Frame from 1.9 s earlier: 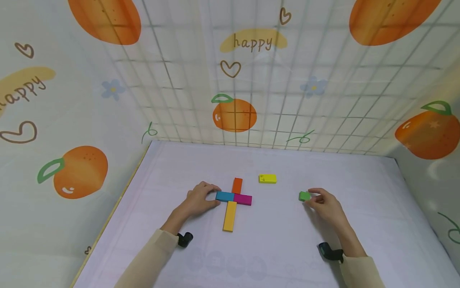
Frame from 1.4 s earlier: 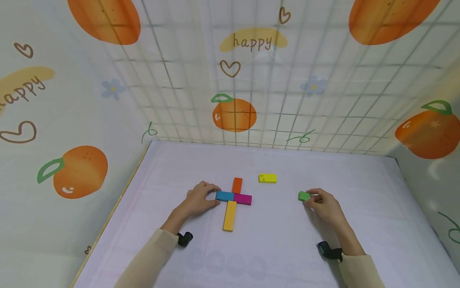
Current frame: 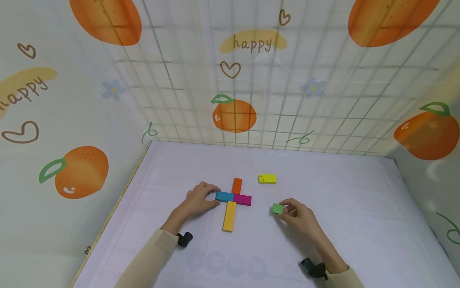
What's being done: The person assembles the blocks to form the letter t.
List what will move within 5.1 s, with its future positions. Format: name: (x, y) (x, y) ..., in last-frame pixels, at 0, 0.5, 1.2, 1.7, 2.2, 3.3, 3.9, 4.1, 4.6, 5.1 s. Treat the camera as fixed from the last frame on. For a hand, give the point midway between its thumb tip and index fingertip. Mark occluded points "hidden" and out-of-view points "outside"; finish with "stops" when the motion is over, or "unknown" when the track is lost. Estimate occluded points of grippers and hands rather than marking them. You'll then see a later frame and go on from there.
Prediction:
small green square block: (277, 209) (266, 215) (250, 224) (240, 233) (236, 238) stops
right hand: (277, 210) (267, 217) (251, 225) (239, 234) (236, 240) (233, 242) (233, 242) (233, 243) (234, 240) (251, 214)

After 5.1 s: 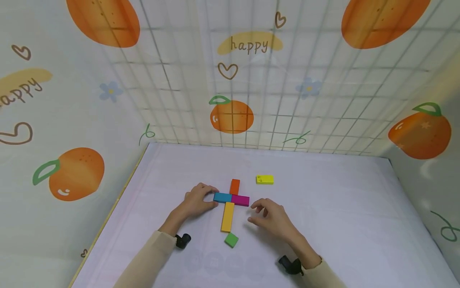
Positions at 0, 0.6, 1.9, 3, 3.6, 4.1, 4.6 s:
bright yellow rectangular block: (264, 180) (264, 180) (265, 179) (266, 180) (267, 186) (265, 194) (263, 205)
right hand: (249, 214) (267, 186) (265, 178) (266, 181) (267, 188) (266, 196) (263, 206)

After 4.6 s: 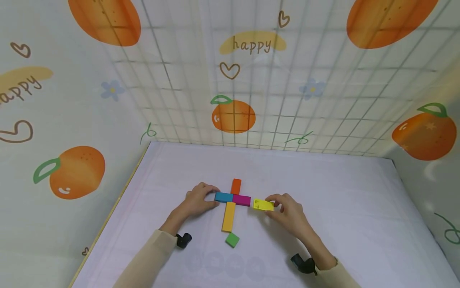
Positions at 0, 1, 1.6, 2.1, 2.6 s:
bright yellow rectangular block: (264, 206) (253, 232) (251, 244) stops
right hand: (264, 207) (254, 233) (251, 244) stops

